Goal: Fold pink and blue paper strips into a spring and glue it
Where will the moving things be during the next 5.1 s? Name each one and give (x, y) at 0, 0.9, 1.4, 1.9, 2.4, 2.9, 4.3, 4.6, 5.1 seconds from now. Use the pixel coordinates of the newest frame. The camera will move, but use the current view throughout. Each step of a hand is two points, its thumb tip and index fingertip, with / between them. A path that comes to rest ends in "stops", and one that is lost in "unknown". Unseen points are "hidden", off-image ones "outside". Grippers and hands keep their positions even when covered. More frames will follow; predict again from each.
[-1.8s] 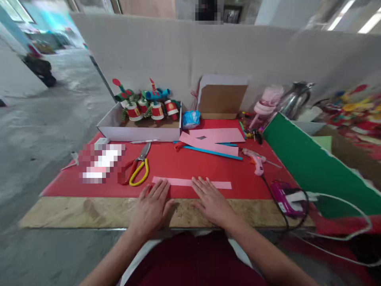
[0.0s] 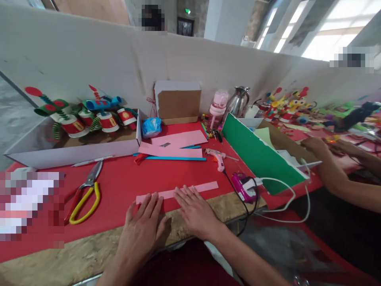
narrow pink paper strip: (177, 192) (166, 187) (163, 188) (167, 187) (168, 186) (168, 187) (168, 186) (178, 184) (180, 184)
red utility knife: (142, 157) (142, 157) (142, 157) (142, 157) (142, 157) (142, 157) (113, 170) (107, 196) (116, 198)
left hand: (163, 216)/(163, 199) (168, 206)/(167, 189) (132, 211)/(132, 192) (177, 204)/(177, 187) (137, 209)/(132, 190) (137, 209)/(129, 193) (100, 178)/(103, 170) (76, 215)/(86, 200) (105, 210)/(109, 197)
right hand: (177, 212)/(172, 193) (168, 208)/(164, 190) (193, 198)/(186, 185) (181, 200)/(178, 186) (183, 199)/(177, 186) (198, 189)/(200, 175) (152, 199)/(149, 180) (161, 195)/(161, 177) (144, 190)/(143, 186)

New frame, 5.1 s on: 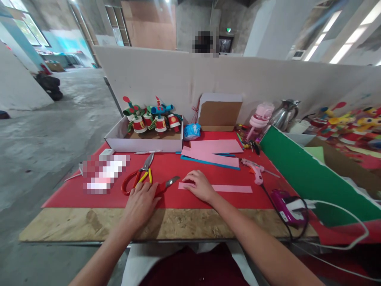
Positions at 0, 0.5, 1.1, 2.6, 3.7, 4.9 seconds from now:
red utility knife: (163, 187) (163, 186) (164, 191) (170, 187) (170, 188) (174, 190)
left hand: (156, 193)/(158, 184) (154, 189)/(159, 183) (155, 193)/(162, 187) (165, 188)/(172, 182) (161, 191)/(171, 184) (163, 193)/(174, 186)
right hand: (184, 185)/(183, 182) (181, 188)/(182, 181) (183, 184)/(182, 182) (190, 183)/(184, 183) (192, 181)/(184, 180) (196, 184)/(185, 183)

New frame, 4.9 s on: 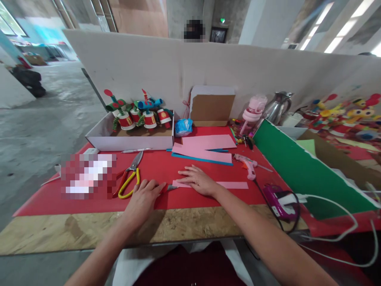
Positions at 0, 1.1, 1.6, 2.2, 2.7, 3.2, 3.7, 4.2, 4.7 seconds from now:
narrow pink paper strip: (211, 184) (202, 186) (202, 185) (202, 185) stops
red utility knife: (164, 189) (157, 187) (158, 186) (159, 186) (162, 187) (166, 188) (170, 187) (173, 188) (174, 189)
left hand: (152, 193)/(165, 185) (148, 189)/(160, 182) (147, 190)/(160, 182) (150, 187)/(161, 181) (154, 188)/(164, 182) (157, 189)/(167, 183) (162, 190)/(170, 183) (163, 190)/(173, 183) (165, 189)/(175, 184)
right hand: (188, 182)/(177, 181) (189, 180)/(179, 178) (188, 182)/(181, 180) (187, 183)/(180, 180) (189, 181)/(180, 180) (192, 180)/(180, 180) (191, 180)/(180, 179) (205, 183)/(192, 181) (206, 183)/(192, 182)

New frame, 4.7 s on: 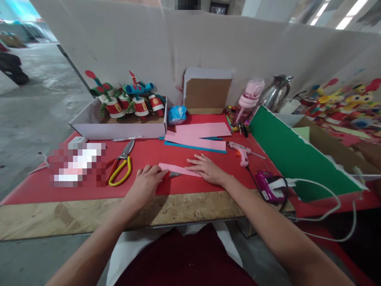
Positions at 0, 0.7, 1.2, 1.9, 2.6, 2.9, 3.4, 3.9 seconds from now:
narrow pink paper strip: (192, 172) (187, 171) (185, 169) (184, 169) stops
red utility knife: (167, 176) (163, 173) (163, 171) (165, 174) (171, 174) (171, 175) (175, 175) (175, 175)
left hand: (157, 176)/(168, 171) (154, 176)/(165, 169) (154, 173)/(163, 167) (157, 175)/(166, 170) (162, 176)/(171, 170) (162, 176)/(172, 170) (163, 181)/(176, 173) (162, 179)/(175, 172)
right hand: (199, 170)/(185, 169) (188, 166)/(177, 163) (190, 167)/(180, 165) (190, 167)/(180, 166) (189, 167)/(181, 164) (200, 167)/(193, 167) (199, 171)/(188, 168) (201, 174)/(192, 169)

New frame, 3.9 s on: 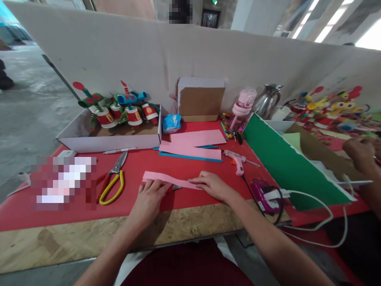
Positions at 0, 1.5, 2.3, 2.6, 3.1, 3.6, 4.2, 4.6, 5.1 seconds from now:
right hand: (197, 185)/(188, 181) (198, 185)/(189, 182) (198, 186)/(189, 181) (197, 185)/(189, 181) (198, 186)/(189, 183) (196, 185)/(188, 181) (193, 182)/(184, 183) (192, 179)/(181, 180) (194, 184)/(182, 180)

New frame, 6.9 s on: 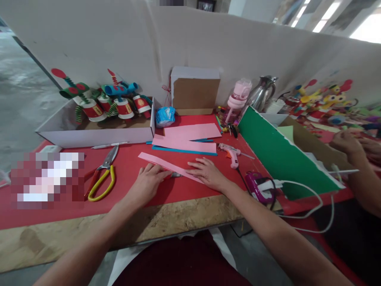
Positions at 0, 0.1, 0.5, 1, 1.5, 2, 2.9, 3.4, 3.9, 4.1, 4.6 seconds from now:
narrow pink paper strip: (171, 167) (170, 168) (170, 168) (170, 168) (170, 169) (172, 168) (171, 169) (171, 170) (171, 170) (171, 168) (165, 171)
red utility knife: (169, 176) (168, 176) (169, 177) (170, 179) (176, 181) (179, 181) (182, 183) (186, 185) (191, 197) (157, 161) (180, 139)
left hand: (157, 178)/(171, 173) (158, 177)/(171, 173) (158, 177)/(171, 175) (160, 178)/(173, 176) (166, 181)/(179, 177) (169, 183)/(182, 178) (172, 184)/(185, 180) (175, 188)/(188, 183) (174, 196)/(189, 191) (152, 166)/(160, 158) (178, 139)/(180, 137)
right hand: (195, 176)/(185, 172) (195, 175)/(185, 172) (195, 176)/(185, 172) (195, 176)/(185, 172) (195, 176)/(185, 172) (194, 176)/(185, 171) (205, 180)/(193, 175) (205, 179)/(192, 174) (205, 179)/(194, 175) (195, 176)/(184, 168) (185, 179)/(174, 174)

